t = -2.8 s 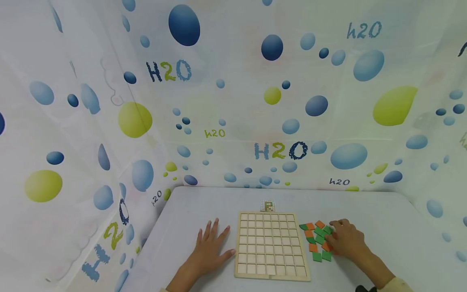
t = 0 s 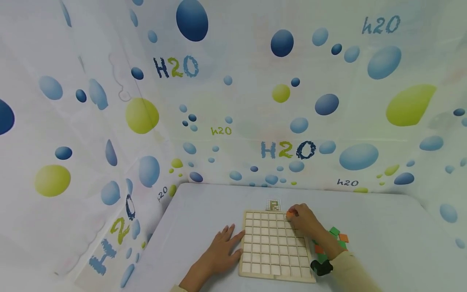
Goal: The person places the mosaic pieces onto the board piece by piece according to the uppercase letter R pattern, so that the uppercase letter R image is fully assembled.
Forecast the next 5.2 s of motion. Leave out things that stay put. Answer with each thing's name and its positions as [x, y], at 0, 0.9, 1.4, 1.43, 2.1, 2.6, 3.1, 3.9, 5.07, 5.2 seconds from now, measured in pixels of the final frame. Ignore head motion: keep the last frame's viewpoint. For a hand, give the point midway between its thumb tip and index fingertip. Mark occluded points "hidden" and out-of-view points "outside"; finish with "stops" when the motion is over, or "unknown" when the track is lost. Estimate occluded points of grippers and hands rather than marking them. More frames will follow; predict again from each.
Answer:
orange square tile: [290, 215] [266, 221] stops
green square tile: [334, 231] [334, 231] [334, 231] [334, 231] [334, 231] [334, 231] [337, 226] [331, 221] [315, 216] [310, 216]
right hand: [283, 216] [258, 222] [258, 224] [258, 224] [278, 228] [328, 227] [330, 226] [324, 220] [308, 216] [303, 216]

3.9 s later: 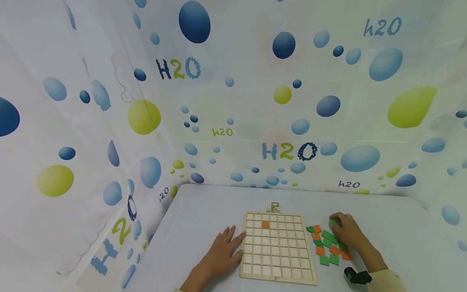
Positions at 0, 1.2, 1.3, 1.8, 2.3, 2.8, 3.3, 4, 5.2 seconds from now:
green square tile: [333, 223] [317, 217] [312, 217] [297, 215] [280, 221] [274, 224] stops
right hand: [326, 222] [309, 218] [304, 217] [288, 217] [272, 221] [266, 225] [267, 226] [268, 227] [310, 226]

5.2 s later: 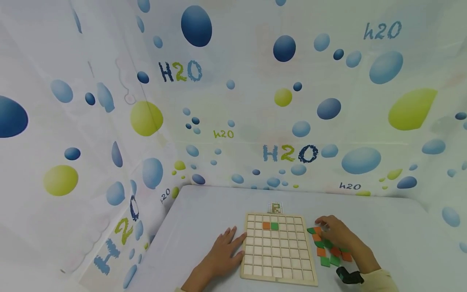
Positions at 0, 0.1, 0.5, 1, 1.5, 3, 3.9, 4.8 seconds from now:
orange square tile: [317, 230] [317, 230] [319, 228] [319, 225] [320, 224] [305, 218] [286, 222] [282, 227]
right hand: [311, 228] [310, 228] [314, 225] [313, 225] [313, 224] [298, 219] [276, 225] [276, 230]

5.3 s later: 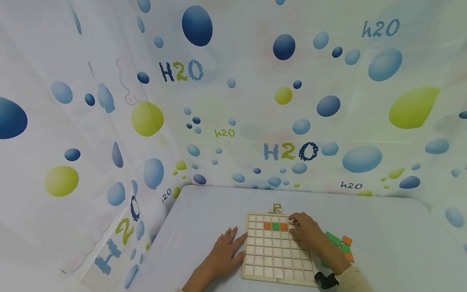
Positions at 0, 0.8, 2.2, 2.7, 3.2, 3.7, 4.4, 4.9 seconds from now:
green quarter-circle tile: hidden [314, 228] [316, 224] [314, 223] [301, 221] [294, 225] stops
right hand: [283, 227] [305, 229] [308, 225] [305, 225] [292, 222] [287, 226] [285, 228] [295, 226]

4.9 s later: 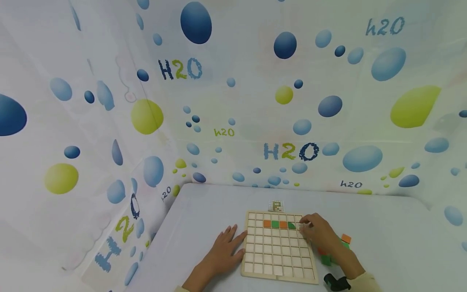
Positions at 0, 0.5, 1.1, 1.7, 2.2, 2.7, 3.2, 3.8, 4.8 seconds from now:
green square tile: [328, 233] [327, 233] [326, 228] [323, 224] [312, 223] [305, 218] [286, 223] [271, 229] [266, 233]
right hand: [294, 225] [320, 230] [322, 228] [316, 224] [305, 223] [298, 219] [278, 224] [264, 229] [260, 234]

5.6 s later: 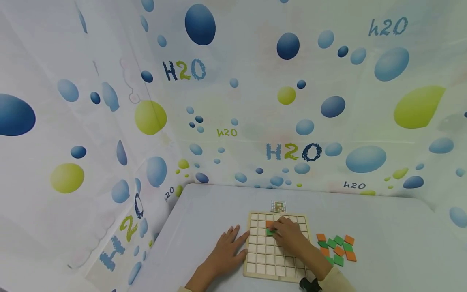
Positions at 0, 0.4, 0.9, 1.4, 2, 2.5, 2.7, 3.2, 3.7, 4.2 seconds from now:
green square tile: [339, 240] [339, 240] [339, 240] [333, 231] [324, 228] [322, 231] [322, 232] [311, 225] [299, 228] [295, 233]
right hand: [266, 234] [287, 237] [333, 239] [328, 232] [316, 228] [314, 231] [314, 231] [303, 225] [291, 228] [288, 234]

